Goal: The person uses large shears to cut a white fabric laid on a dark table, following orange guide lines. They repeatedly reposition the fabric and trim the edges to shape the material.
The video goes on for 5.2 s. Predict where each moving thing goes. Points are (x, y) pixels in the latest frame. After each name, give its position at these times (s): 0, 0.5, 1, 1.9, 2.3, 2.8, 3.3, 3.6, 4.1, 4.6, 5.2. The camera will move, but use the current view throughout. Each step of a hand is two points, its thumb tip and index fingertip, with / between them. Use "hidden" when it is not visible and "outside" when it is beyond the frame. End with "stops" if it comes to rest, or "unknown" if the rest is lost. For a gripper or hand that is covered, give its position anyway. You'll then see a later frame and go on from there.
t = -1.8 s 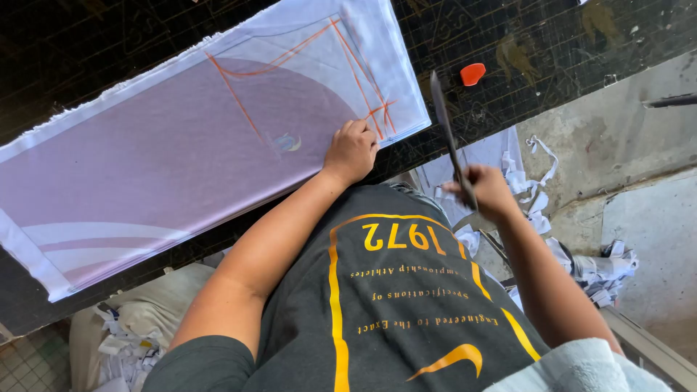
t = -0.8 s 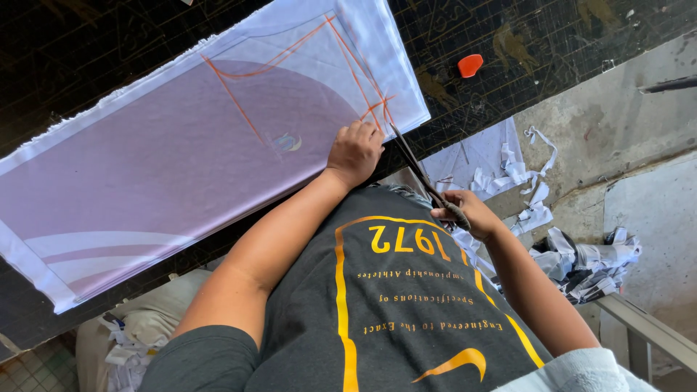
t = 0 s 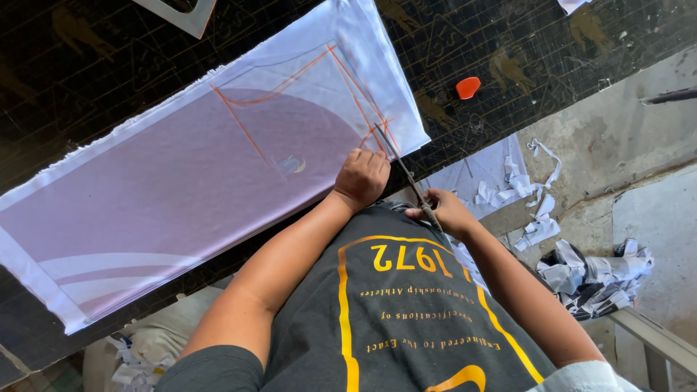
large metal shears: (411, 181) (405, 181) (398, 176) (390, 152) (384, 154) (385, 145) (390, 140) (430, 178) (464, 189) (467, 184) (440, 185)
folded white fabric with orange guide lines: (212, 174) (214, 169) (227, 161) (238, 152) (233, 152) (233, 148) (232, 149) (229, 150) (229, 173) stops
left hand: (383, 162)/(381, 166) (384, 161)/(382, 164) (385, 163)/(386, 158) (380, 156)/(381, 153) (373, 152)/(374, 150) (371, 153)/(372, 151) (371, 157)/(372, 155) (377, 168)/(379, 157) (379, 168)/(374, 164) (361, 148)/(357, 147) (362, 150)/(358, 149)
right hand: (407, 215)/(420, 210) (396, 214)/(412, 213) (394, 208)/(405, 213) (380, 190)/(385, 193) (370, 189)/(376, 195) (366, 176)/(376, 183) (372, 174)/(381, 179) (418, 207)/(430, 213) (472, 218)/(479, 215) (477, 213)/(480, 210) (446, 212)/(449, 211)

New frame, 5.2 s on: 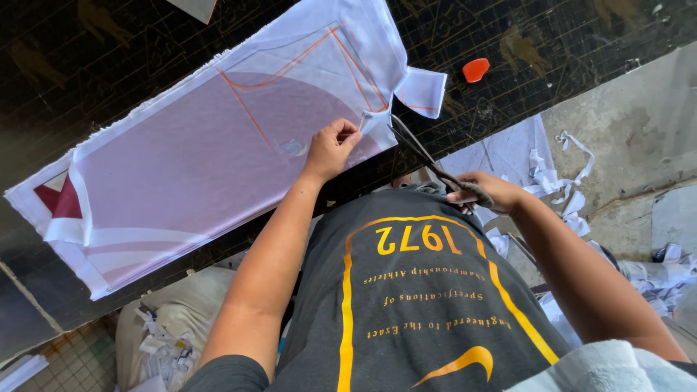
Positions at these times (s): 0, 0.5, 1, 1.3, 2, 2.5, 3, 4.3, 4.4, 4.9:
large metal shears: (440, 171) (428, 143) (416, 136) (405, 126) (396, 115) (388, 110) (379, 97) (350, 47) (349, 48) (398, 24)
folded white fabric with orange guide lines: (229, 156) (213, 161) (206, 162) (206, 162) (212, 157) (213, 155) (212, 154) (211, 159) (208, 160) (209, 154)
left hand: (360, 134)/(356, 133) (364, 142)/(361, 142) (373, 151)/(371, 149) (376, 152)/(374, 149) (379, 163)/(376, 150) (379, 162)/(375, 149) (374, 162)/(373, 150) (369, 166)/(370, 150) (368, 165)/(369, 150) (378, 125)/(371, 129)
right hand: (445, 199)/(449, 199) (433, 171)/(441, 173) (411, 167)/(424, 164) (406, 162)/(419, 161) (392, 154)/(408, 153) (385, 154)/(400, 151) (379, 138)/(393, 135) (351, 88)/(371, 85) (355, 93)/(370, 85) (422, 49)/(437, 42)

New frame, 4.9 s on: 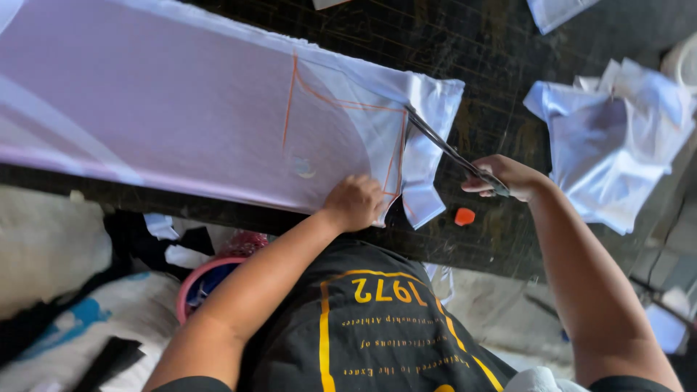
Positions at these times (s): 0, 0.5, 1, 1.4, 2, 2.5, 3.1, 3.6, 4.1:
large metal shears: (455, 155) (472, 115) (453, 113) (442, 113) (428, 112) (415, 112) (389, 111) (378, 116) (360, 121)
folded white fabric with orange guide lines: (218, 109) (270, 149) (291, 144) (285, 140) (284, 141) (276, 142) (265, 141) (234, 127) (196, 99)
left hand: (385, 206)/(376, 203) (400, 160)/(395, 144) (402, 157)/(395, 139) (402, 155)/(397, 137) (403, 156)/(397, 139) (401, 156)/(397, 139) (401, 155)/(396, 137) (411, 174)/(386, 164) (380, 176)/(362, 163)
right hand: (460, 187)/(468, 188) (494, 145)/(495, 129) (479, 139)/(480, 124) (473, 137)/(475, 122) (453, 140)/(462, 121) (442, 139)/(452, 121) (415, 131)/(426, 122) (402, 147)/(416, 135) (383, 150)/(390, 143)

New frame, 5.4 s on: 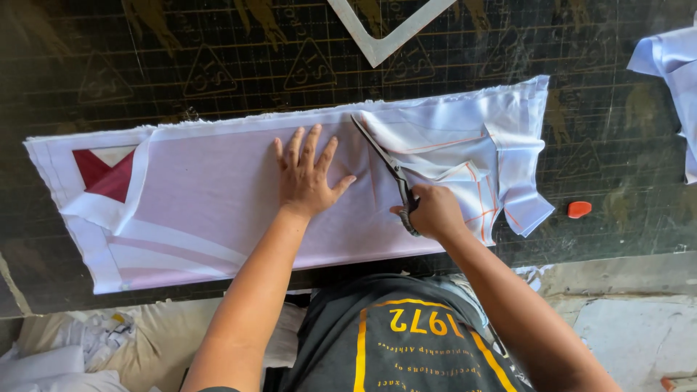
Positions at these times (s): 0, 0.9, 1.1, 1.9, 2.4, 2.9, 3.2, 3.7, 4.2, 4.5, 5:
large metal shears: (393, 171) (377, 152) (376, 151) (571, 213) (594, 302) (663, 374) (577, 287) (509, 257) (391, 286) (373, 296) (331, 287)
folded white fabric with orange guide lines: (289, 185) (283, 191) (282, 192) (296, 197) (328, 212) (328, 212) (328, 212) (328, 212) (299, 188) (303, 190) (289, 201)
white fabric offcut: hidden hidden hidden (414, 128) (487, 113) (627, 353) hidden hidden hidden hidden hidden
left hand: (351, 177)/(335, 140) (351, 180)/(334, 142) (351, 179)/(333, 142) (362, 173)/(339, 146) (472, 124)/(472, 117) (559, 320)/(550, 299) (471, 287)/(467, 277) (222, 266)/(223, 260) (139, 196)/(119, 169) (134, 187)/(115, 153) (125, 238)/(88, 217)
right hand: (397, 212)/(412, 205) (370, 195)/(392, 191) (380, 192)/(391, 190) (530, 212)/(527, 233) (550, 318)/(551, 326) (610, 375)/(614, 380) (555, 322)/(564, 324) (506, 297)/(517, 292) (387, 328)/(399, 325) (375, 341)/(377, 336) (326, 330)/(340, 322)

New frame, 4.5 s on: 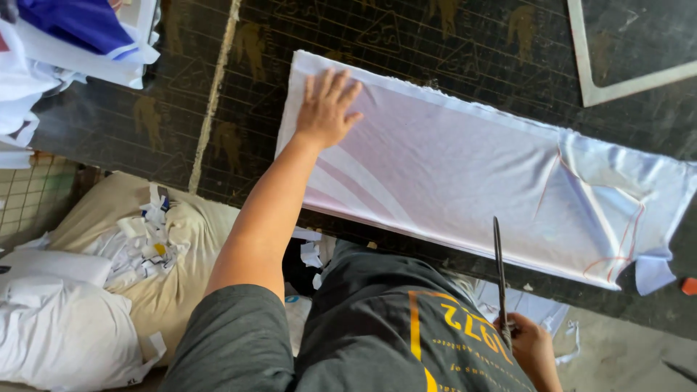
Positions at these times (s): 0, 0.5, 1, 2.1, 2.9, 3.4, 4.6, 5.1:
large metal shears: (502, 289) (481, 263) (378, 263) (292, 261) (285, 239) (283, 246) (288, 257) (284, 249)
folded white fabric with orange guide lines: (474, 174) (451, 180) (451, 180) (407, 189) (397, 186) (400, 184) (390, 187) (385, 183)
left hand: (363, 113)/(360, 81) (329, 151)/(316, 120) (283, 207)/(281, 198) (283, 207)/(281, 193) (269, 198)/(276, 195) (276, 203)/(279, 193) (285, 190)/(285, 189) (283, 193)/(282, 191)
right hand: (495, 330)/(496, 327) (467, 299)/(477, 298) (358, 293)/(369, 296) (276, 285)/(283, 295) (257, 257)/(268, 263) (255, 265)/(267, 273) (269, 283)/(273, 286) (262, 273)/(268, 280)

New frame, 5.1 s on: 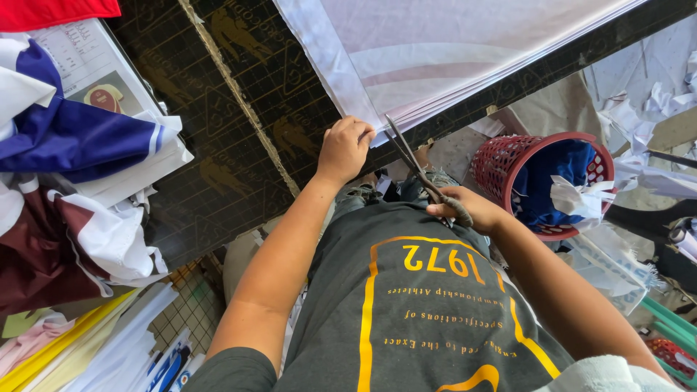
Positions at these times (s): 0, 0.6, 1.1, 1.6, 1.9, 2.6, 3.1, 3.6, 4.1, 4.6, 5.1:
large metal shears: (423, 176) (405, 164) (407, 164) (404, 163) (404, 162) (390, 131) (378, 113) (366, 88) (355, 68) (348, 50) (340, 36)
folded white fabric with orange guide lines: (446, 49) (458, 42) (459, 37) (454, 39) (455, 38) (457, 17) (465, 11) (462, 2) (459, 1) outside outside
right hand: (424, 211)/(432, 214) (397, 199)/(409, 198) (402, 197)/(411, 195) (396, 195)/(407, 190) (401, 197)/(413, 196) (383, 167)/(396, 168) (374, 151)/(386, 155) (362, 126)/(376, 130) (351, 109)/(367, 113) (348, 95)/(360, 94) (340, 82)/(354, 80)

